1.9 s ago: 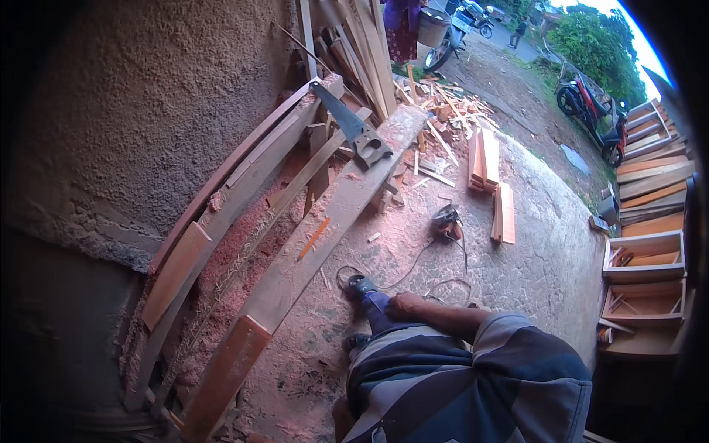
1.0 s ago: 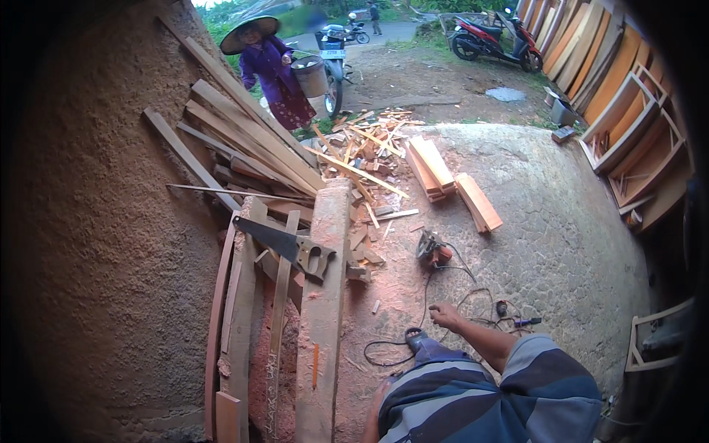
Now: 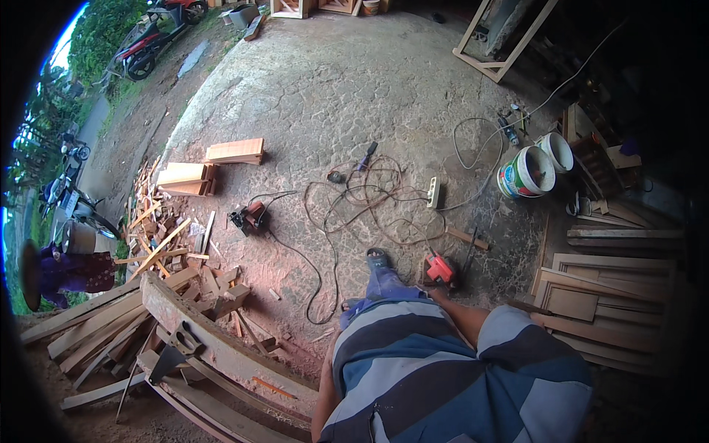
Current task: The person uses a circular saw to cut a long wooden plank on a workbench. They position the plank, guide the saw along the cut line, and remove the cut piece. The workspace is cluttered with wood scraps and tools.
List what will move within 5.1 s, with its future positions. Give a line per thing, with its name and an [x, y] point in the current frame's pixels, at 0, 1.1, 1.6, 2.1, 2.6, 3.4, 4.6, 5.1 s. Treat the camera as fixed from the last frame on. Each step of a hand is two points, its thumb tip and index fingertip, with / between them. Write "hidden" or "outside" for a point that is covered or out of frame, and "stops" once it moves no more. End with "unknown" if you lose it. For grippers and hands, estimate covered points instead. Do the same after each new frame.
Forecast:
wooden saw guide with metal bar: [468, 238] [468, 238] [468, 238] [468, 238] [468, 238] [468, 238] [466, 235] [309, 256]
right hand: [422, 298]/[422, 298] [417, 283]/[416, 283] [409, 272]/[411, 273] [418, 265]/[419, 267] [424, 246]/[424, 249] [444, 263]/[442, 261] [467, 246]/[466, 245] [359, 257]/[349, 257]

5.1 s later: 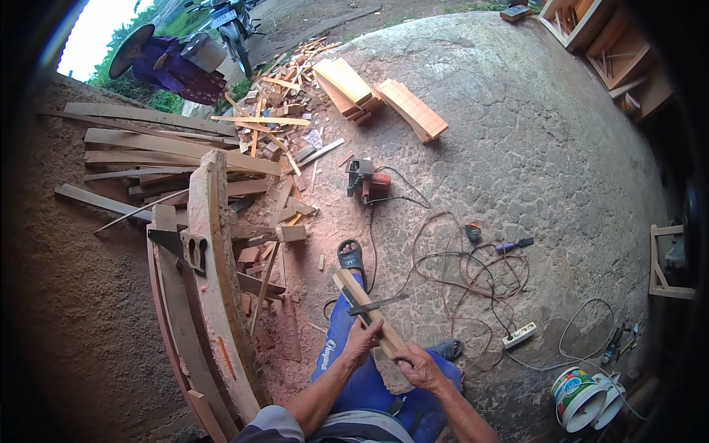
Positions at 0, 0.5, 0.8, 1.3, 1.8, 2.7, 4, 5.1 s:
red and grey circular saw: [368, 182] [368, 182] [368, 182] [368, 177] [332, 188] [124, 325] outside outside
wooden saw guide with metal bar: [369, 311] [303, 280] [300, 284] [302, 273] [304, 266] outside outside outside
left hand: [381, 320]/[378, 317] [321, 289]/[318, 294] [323, 293]/[319, 293] [318, 283]/[322, 289] [320, 272]/[310, 268] outside/[162, 433] outside outside
right hand: [402, 365]/[395, 355] [364, 239]/[367, 236] [376, 220]/[377, 216] [371, 207]/[372, 205] [344, 202]/[348, 182] [184, 406]/[155, 345] outside outside

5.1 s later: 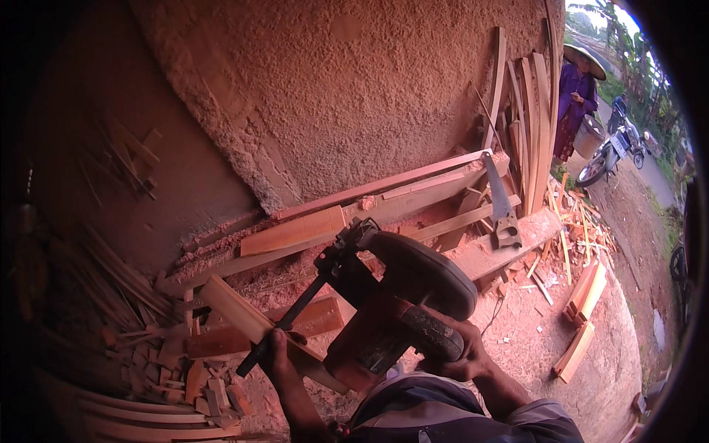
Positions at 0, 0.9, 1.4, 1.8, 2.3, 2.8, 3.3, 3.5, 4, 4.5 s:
red and grey circular saw: [397, 305] [370, 337] [361, 348] [363, 352] [367, 347] [370, 351] [371, 352] [364, 357] [360, 376] [362, 362]
wooden saw guide with metal bar: [275, 336] [270, 393] [266, 411] [269, 413] [264, 414] [269, 424] [268, 430] [268, 428] [281, 414] [324, 383]
left hand: [272, 332]/[275, 329] [278, 391]/[270, 381] [271, 414]/[269, 401] [275, 418]/[275, 403] [275, 416]/[267, 402] [275, 423]/[270, 414] [278, 430]/[268, 423] [275, 427]/[271, 418] [299, 412]/[297, 403] [355, 393]/[349, 388]
right hand: [429, 367]/[419, 309] [423, 391]/[395, 348] [427, 402]/[389, 364] [418, 407]/[386, 371] [425, 396]/[394, 359] [419, 390]/[395, 350] [425, 396]/[395, 357] [428, 402]/[393, 367] [421, 417]/[379, 384] [399, 387]/[367, 361]

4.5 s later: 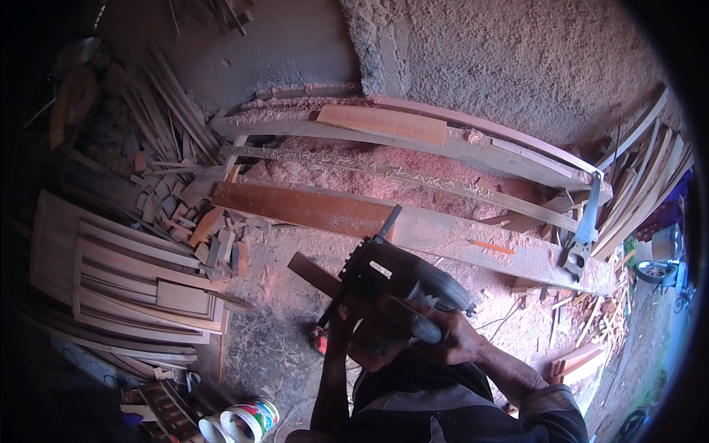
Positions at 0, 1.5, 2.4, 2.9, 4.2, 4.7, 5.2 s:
red and grey circular saw: [399, 301] [417, 235] [415, 229] [412, 224] stops
wooden saw guide with metal bar: [336, 290] [371, 250] stops
left hand: [360, 317]/[355, 307] [387, 251]/[378, 247] [384, 246]/[380, 244] [385, 240]/[380, 240] stops
right hand: [417, 349]/[406, 304] [436, 256]/[422, 228] [434, 247]/[429, 231] [436, 233]/[427, 222] [436, 231]/[425, 220] [436, 230]/[420, 219] [438, 231]/[428, 219]

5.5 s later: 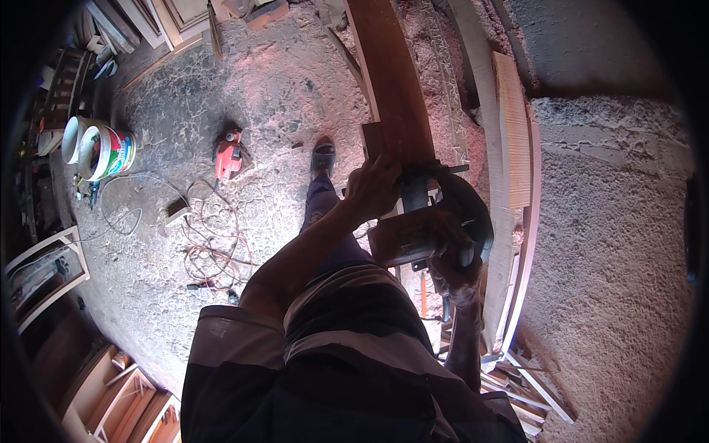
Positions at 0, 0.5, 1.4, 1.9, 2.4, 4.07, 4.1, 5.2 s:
wooden saw guide with metal bar: [379, 169] [378, 169] [379, 166] [377, 167] [379, 168] [381, 185] stops
left hand: [397, 188]/[396, 174] [404, 191]/[399, 169] [407, 182]/[399, 167] [407, 182]/[394, 167] [391, 183]/[399, 175] [361, 166]/[391, 138] [362, 168]/[391, 139] [360, 159]/[394, 129]
right hand: [436, 257]/[445, 241] [431, 261]/[438, 241] [421, 256]/[435, 235] [418, 254]/[431, 233] [418, 255]/[430, 235] [436, 263]/[444, 242] [436, 265]/[445, 244] [434, 259]/[442, 241]

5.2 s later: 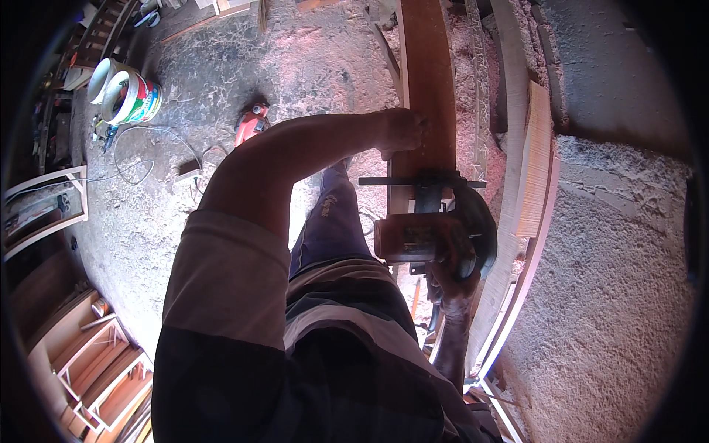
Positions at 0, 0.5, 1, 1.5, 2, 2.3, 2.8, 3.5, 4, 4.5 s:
red and grey circular saw: [439, 228] [439, 223] [438, 213] [441, 193] [435, 179] [438, 171] [437, 152] [438, 116] [437, 91] [427, 71]
wooden saw guide with metal bar: [398, 185] [398, 185] [398, 185] [398, 185] [395, 131] [398, 125] [397, 108] [398, 77] [397, 57] [394, 35]
left hand: [382, 155]/[421, 133] [381, 154]/[424, 131] [372, 136]/[416, 112] [379, 122]/[413, 113] [374, 187]/[365, 184] [386, 174]/[384, 172] [384, 146]/[383, 148] [382, 103]/[381, 110] [379, 76]/[379, 89] [362, 42]/[358, 59]
right hand: [435, 266]/[447, 250] [431, 261]/[439, 251] [425, 246]/[433, 235] [426, 226]/[442, 207] [429, 208]/[440, 191] [424, 201]/[436, 183] [422, 176]/[436, 159] [424, 132]/[435, 127] [423, 99]/[435, 95] [415, 66]/[422, 54]

